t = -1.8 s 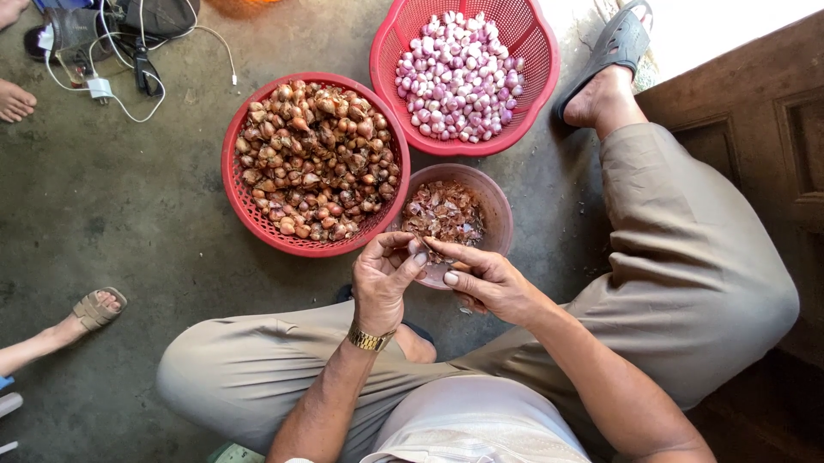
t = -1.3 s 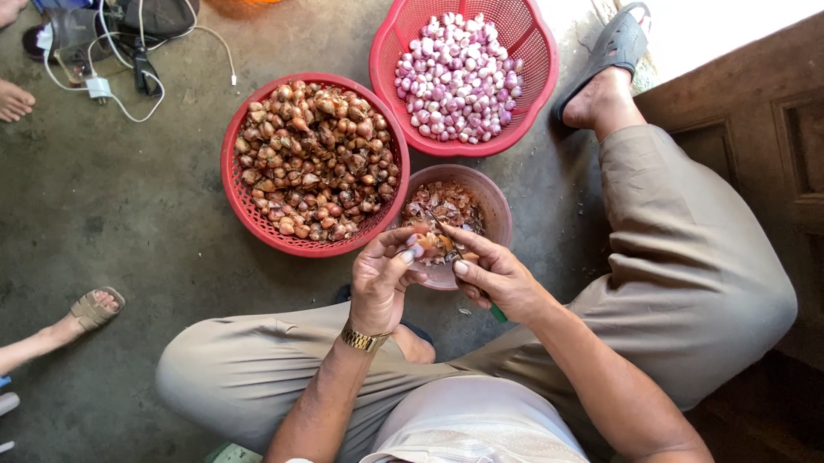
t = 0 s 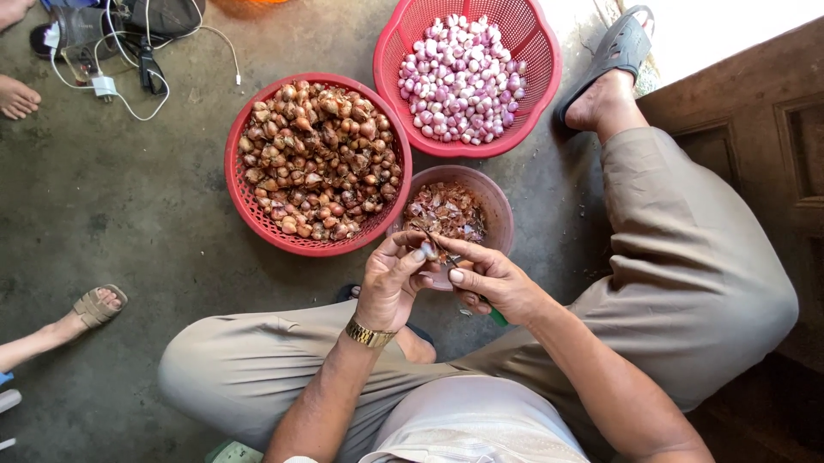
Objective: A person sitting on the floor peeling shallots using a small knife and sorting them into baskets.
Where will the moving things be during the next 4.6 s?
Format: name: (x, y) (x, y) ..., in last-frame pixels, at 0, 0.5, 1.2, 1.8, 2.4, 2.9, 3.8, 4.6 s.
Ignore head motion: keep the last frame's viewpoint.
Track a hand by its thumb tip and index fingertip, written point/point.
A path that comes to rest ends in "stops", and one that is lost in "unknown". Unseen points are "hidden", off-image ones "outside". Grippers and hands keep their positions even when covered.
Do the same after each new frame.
small green-handled knife: (461, 274) (459, 279) (464, 274) (464, 271) (461, 276) (464, 262) (465, 262) (495, 239)
small shallot: (426, 251) (424, 250) (420, 250) (420, 251) (421, 243) (420, 244) (407, 234) hidden
left hand: (419, 252)/(420, 237) (430, 257)/(420, 238) (429, 256)/(419, 229) (424, 253)/(419, 235) (419, 246)/(413, 238) (417, 250)/(414, 238) (399, 238)/(404, 224) (403, 107)/(434, 129)
right hand: (455, 274)/(438, 236) (452, 285)/(433, 226) (455, 275)/(437, 226) (454, 265)/(438, 235) (449, 281)/(433, 230) (458, 263)/(444, 224) (456, 259)/(444, 213) (490, 225)/(495, 187)

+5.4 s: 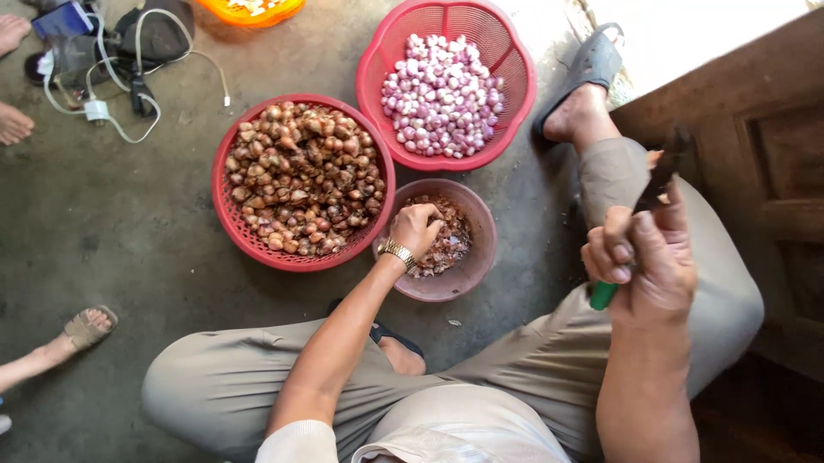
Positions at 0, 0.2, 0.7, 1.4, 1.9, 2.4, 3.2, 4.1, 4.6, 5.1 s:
small green-handled knife: (640, 216) (625, 226) (627, 292) (663, 329) (675, 341) (665, 293) (653, 236) (431, 300) (421, 301) (428, 306)
small shallot: hidden hidden hidden hidden (357, 154) (388, 191) (410, 246) (385, 272) (400, 284) (410, 290)
left hand: (435, 222)/(437, 220) (453, 231)/(450, 231) (386, 176)/(393, 166) (360, 189)/(365, 177) (362, 155)/(356, 142) (387, 193)/(387, 186) (412, 252)/(410, 239) (384, 274)/(383, 264) (402, 288)/(399, 278) (411, 297)/(403, 287)
right hand: (642, 220)/(660, 167) (619, 231)/(644, 167) (575, 295)/(568, 259) (564, 342)/(558, 341) (658, 323)/(652, 318) (630, 249)/(624, 257) (665, 246)/(664, 247) (425, 295)/(399, 263) (425, 315)/(404, 277) (425, 308)/(410, 278)

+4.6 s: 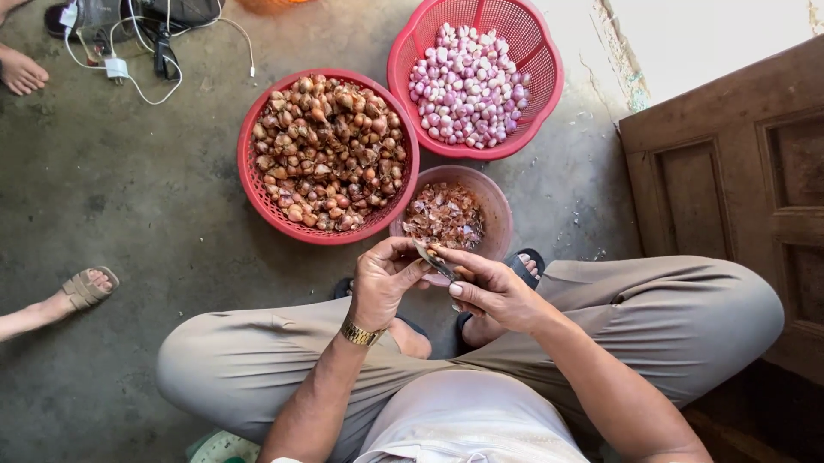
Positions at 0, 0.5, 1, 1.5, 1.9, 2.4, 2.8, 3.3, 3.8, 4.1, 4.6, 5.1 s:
small green-handled knife: (451, 274) (455, 280) (466, 286) (467, 287) (471, 272) (468, 275) (467, 276) (468, 274) (470, 267) (477, 253) (484, 244) (459, 264)
small shallot: (426, 257) (436, 263) (430, 255) (438, 258) (431, 251) (432, 252) (435, 253) (434, 250) (428, 243) (429, 227) hidden hidden
left hand: (428, 261)/(424, 251) (438, 271)/(429, 261) (429, 258)/(421, 248) (448, 267)/(436, 258) (426, 253)/(425, 244) (431, 256)/(426, 247) (433, 259)/(427, 249) (427, 254)/(430, 245) (421, 246)/(423, 237) (420, 224)/(422, 220) (370, 169)/(366, 163) (374, 181)/(373, 167)
right hand: (454, 288)/(434, 249) (453, 282)/(438, 252) (458, 291)/(443, 246) (457, 283)/(442, 253) (468, 273)/(455, 241) (465, 276)/(448, 239) (463, 278)/(446, 244) (464, 274)/(448, 239) (466, 264)/(453, 231) (471, 240)/(469, 204) (452, 251)/(453, 242) (451, 259)/(446, 215)

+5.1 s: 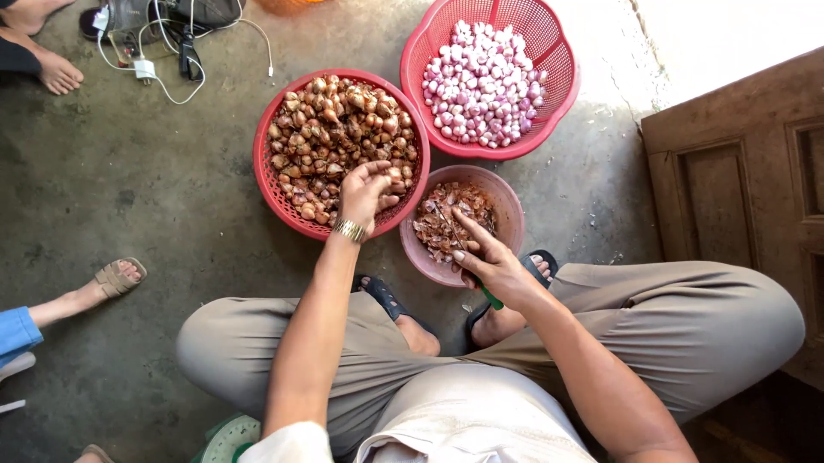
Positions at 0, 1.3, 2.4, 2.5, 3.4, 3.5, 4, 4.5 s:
small green-handled knife: (467, 260) (466, 277) (481, 276) (482, 270) (489, 253) (487, 253) (476, 281) (472, 283)
small shallot: (391, 174) (439, 258) (430, 238) (433, 247) (451, 259) (444, 256) (438, 245) (437, 247)
left hand: (387, 178)/(385, 165) (444, 260)/(430, 247) (422, 239)/(429, 224) (436, 252)/(435, 231) (446, 263)/(450, 252) (438, 255)/(442, 245) (433, 249)/(434, 234) (433, 251)/(429, 243)
right hand: (459, 255)/(456, 211) (455, 278)/(443, 238) (466, 257)/(458, 215) (467, 254)/(464, 213) (461, 261)/(477, 198) (464, 255)/(484, 195) (469, 268)/(452, 236) (461, 279)/(444, 238)

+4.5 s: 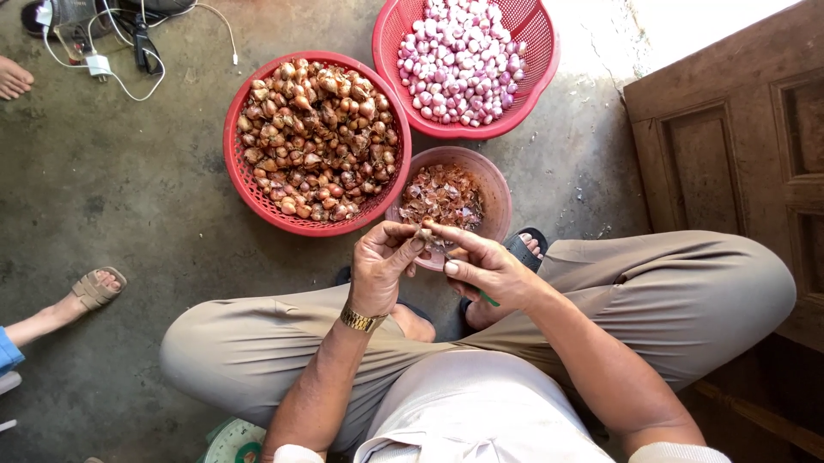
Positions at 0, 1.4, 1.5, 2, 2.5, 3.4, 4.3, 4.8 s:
small green-handled knife: (461, 270) (460, 273) (460, 263) (454, 263) (457, 258) (459, 270) (459, 248) (468, 243)
small shallot: (424, 235) (426, 241) (427, 239) (424, 241) (418, 232) (423, 237) (420, 232) (408, 221)
left hand: (419, 239)/(415, 232) (427, 245)/(416, 238) (426, 245)/(421, 237) (428, 244)/(419, 237) (414, 233)/(411, 220) (425, 244)/(415, 235) (413, 234)/(413, 223) (399, 221)/(397, 216)
right hand: (450, 267)/(430, 225) (449, 262)/(431, 229) (455, 255)/(438, 224) (451, 259)/(438, 235) (453, 254)/(440, 232) (445, 268)/(426, 228) (454, 248)/(442, 214) (464, 238)/(455, 200)

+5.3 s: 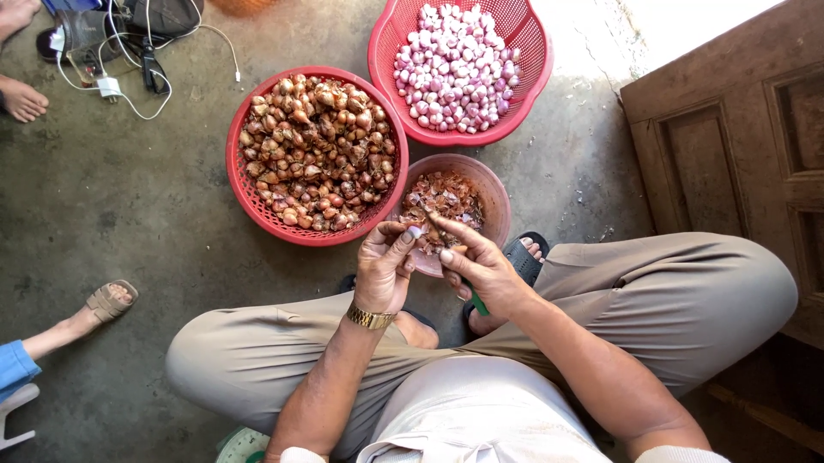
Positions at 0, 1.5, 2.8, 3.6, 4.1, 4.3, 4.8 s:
small green-handled knife: (457, 261) (479, 257) (445, 270) (443, 276) (452, 277) (449, 264) (453, 273)
left hand: (408, 235)/(401, 233) (415, 100)/(417, 124) (410, 249)/(408, 235) (411, 252)/(400, 242) (424, 257)/(414, 251) (406, 246)/(405, 236) (417, 251)/(409, 231)
right hand: (445, 254)/(435, 217) (456, 232)/(459, 206) (445, 263)/(424, 237) (438, 281)/(421, 237) (443, 268)/(428, 241) stops

